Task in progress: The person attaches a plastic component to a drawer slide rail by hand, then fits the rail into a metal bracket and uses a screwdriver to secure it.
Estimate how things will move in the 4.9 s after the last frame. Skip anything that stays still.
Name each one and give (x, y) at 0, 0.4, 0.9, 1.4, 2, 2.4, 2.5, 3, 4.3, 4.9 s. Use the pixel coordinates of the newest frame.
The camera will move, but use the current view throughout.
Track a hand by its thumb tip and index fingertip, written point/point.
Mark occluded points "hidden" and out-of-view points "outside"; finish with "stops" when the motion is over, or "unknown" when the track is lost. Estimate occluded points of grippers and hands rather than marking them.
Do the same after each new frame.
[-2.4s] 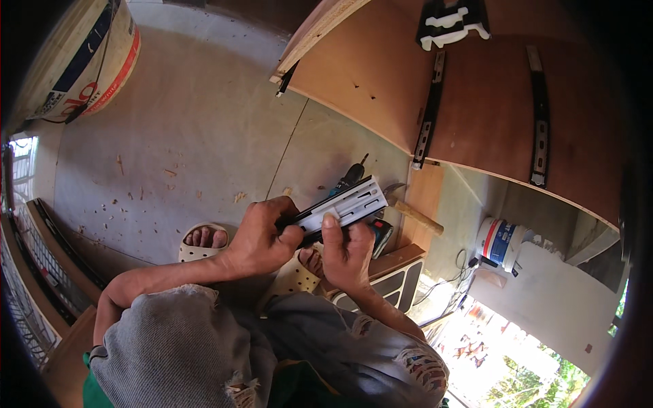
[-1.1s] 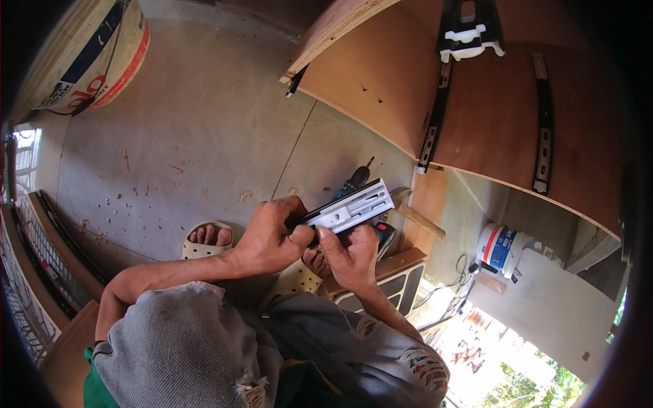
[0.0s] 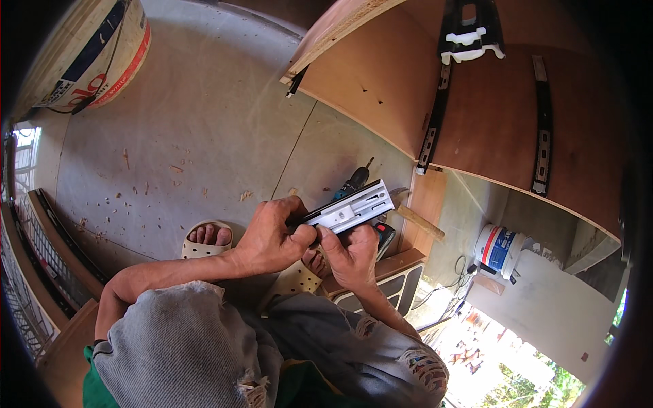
black metal drawer slide rail: (301, 221) (300, 221) (299, 220) (299, 221) (298, 221) (298, 221) (297, 221) (298, 218) (297, 228) (289, 240)
left hand: (305, 229)/(300, 227) (303, 230)/(299, 227) (302, 229)/(300, 227) (305, 228)/(300, 226) (311, 226)/(301, 226) (316, 223)/(300, 224) (319, 222)/(299, 224) (327, 222)/(299, 221) (300, 241)/(301, 226) (312, 254)/(331, 228)
right hand: (322, 232)/(326, 221) (322, 232)/(325, 221) (324, 228)/(324, 222) (324, 227)/(325, 223) (324, 225)/(326, 222) (331, 223)/(327, 220) (331, 222)/(325, 220) (330, 221)/(329, 218) (339, 219)/(390, 176) (384, 201)/(369, 199)

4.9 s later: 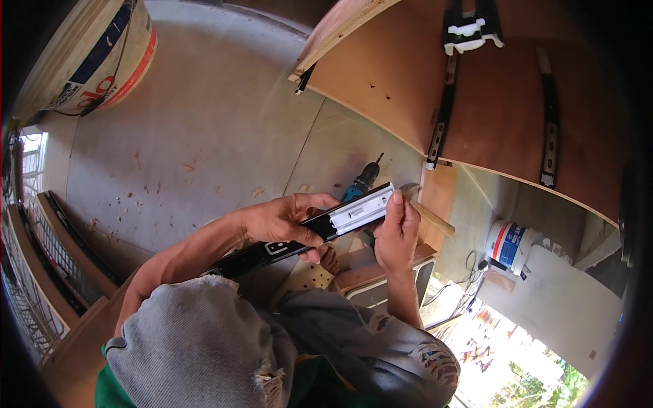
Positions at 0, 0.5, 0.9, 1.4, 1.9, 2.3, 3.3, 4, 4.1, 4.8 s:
black metal drawer slide rail: (301, 236) (313, 219) (334, 192) (364, 175) (432, 168) (412, 167) (374, 189) (365, 189) (362, 189) (361, 197)
white plastic slide component: (362, 209) (362, 200) (415, 164) (457, 136) (508, 101) (480, 102) (429, 109) (416, 114) (414, 113) (409, 115)
left hand: (324, 248)/(342, 222) (330, 231)/(331, 205) (351, 192)/(347, 191) (398, 166)/(382, 179) (438, 158)/(440, 157) (418, 168)/(404, 164) (378, 186)/(362, 190) (365, 188)/(351, 196) (364, 188)/(350, 195) (364, 190)/(361, 194)
right hand: (394, 195)/(379, 194) (394, 182)/(380, 180) (407, 172)/(403, 175) (439, 161)/(447, 145) (462, 157)/(457, 142) (434, 165)/(421, 159) (394, 177)/(382, 179) (385, 185)/(373, 176) (383, 184)/(372, 177) (380, 187)/(369, 187)

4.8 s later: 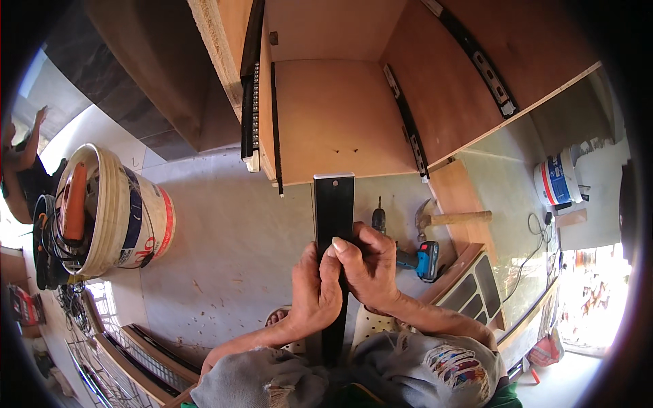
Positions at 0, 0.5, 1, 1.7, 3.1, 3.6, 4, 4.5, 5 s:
black metal drawer slide rail: (333, 255) (335, 257) (335, 257) (337, 260) (348, 262) (346, 267) (346, 272) (353, 289) (367, 294)
white plastic slide component: (334, 175) (336, 180) (337, 180) (339, 183) (361, 186) (359, 191) (353, 198) (365, 225) (383, 237)
left hand: (331, 249)/(339, 251) (334, 254)/(333, 259) (334, 255)/(333, 260) (331, 268)/(331, 254) (349, 254)/(361, 256) (340, 251)/(357, 268) (335, 253)/(357, 273) (346, 272)/(364, 281) (363, 284)/(378, 294)
right hand: (337, 242)/(336, 245) (340, 242)/(336, 246) (339, 246)/(337, 246) (341, 245)/(339, 245) (357, 247)/(355, 246) (378, 241)/(362, 255) (374, 244)/(355, 263) (386, 233)/(363, 269) (405, 237)/(370, 258)

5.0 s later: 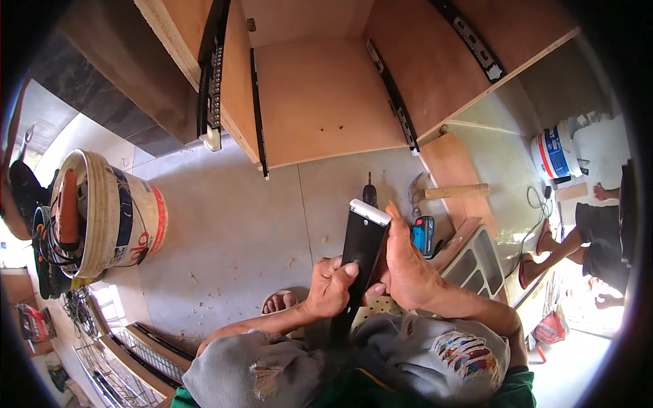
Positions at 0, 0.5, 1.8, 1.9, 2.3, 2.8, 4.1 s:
black metal drawer slide rail: (356, 273) (362, 273) (359, 266) (361, 260) (359, 262) (358, 265) (353, 263)
white plastic slide component: (369, 212) (393, 204) (397, 185) (395, 182) (397, 179) (405, 175) (387, 181)
left hand: (351, 263)/(369, 273) (360, 265)/(374, 277) (365, 256)/(364, 272) (362, 255)/(362, 271) (364, 252)/(361, 266) (372, 252)/(365, 265) (368, 253)/(372, 248)
right hand: (391, 211)/(358, 235) (408, 200)/(364, 233) (397, 183)/(386, 172) (390, 189)/(378, 171) (391, 170)/(373, 178) (410, 155)/(381, 165) (376, 147)/(385, 172)

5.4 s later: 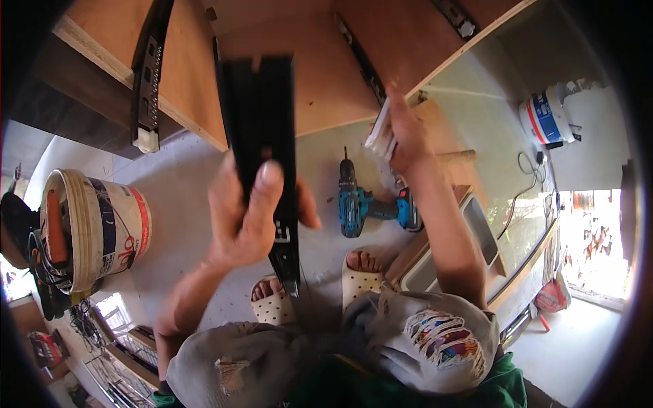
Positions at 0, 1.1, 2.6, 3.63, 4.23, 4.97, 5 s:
black metal drawer slide rail: (269, 184) (247, 229) (224, 259) stops
white plastic slide component: (382, 131) (352, 204) (295, 216) (257, 216) (274, 228) (295, 235) (295, 235)
left hand: (275, 165)/(286, 167) (257, 211)/(251, 208) (274, 223)/(273, 208) (249, 223)/(252, 208) (270, 232)/(275, 220) (291, 263)/(300, 220) (291, 264)/(300, 220)
right hand: (391, 84)/(381, 102) (371, 175)/(361, 184) (317, 217)/(311, 206) (347, 180)/(346, 179) (337, 205)/(333, 203) (336, 201)/(330, 202) (334, 200)/(327, 201)

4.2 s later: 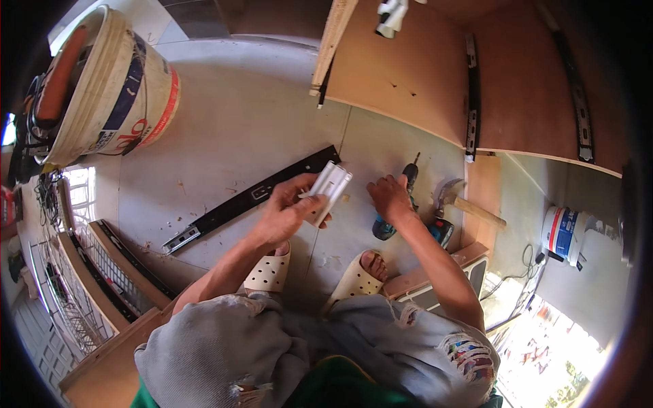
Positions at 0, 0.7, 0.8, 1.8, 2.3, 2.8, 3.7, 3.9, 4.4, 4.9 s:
white plastic slide component: (326, 193) (352, 215) (352, 215) (364, 215) (368, 217) (370, 218) (366, 215) (367, 215) (371, 208) (368, 207)
left hand: (323, 196)/(329, 185) (335, 242)/(363, 202) (334, 243)/(362, 202) (330, 225)/(358, 204) (342, 228)/(362, 206) (343, 231)/(363, 206) (344, 225)/(359, 210) (347, 227)/(360, 210) (344, 217)/(356, 203) (339, 205)/(352, 203)
right hand: (377, 199)/(374, 194) (399, 201)/(392, 199) (398, 200)/(391, 197) (396, 208)/(394, 219) (402, 205)/(398, 208) (406, 205)/(400, 213) (402, 207)/(396, 213) (403, 206)/(395, 211) (408, 205)/(402, 214) (401, 205)/(394, 215)

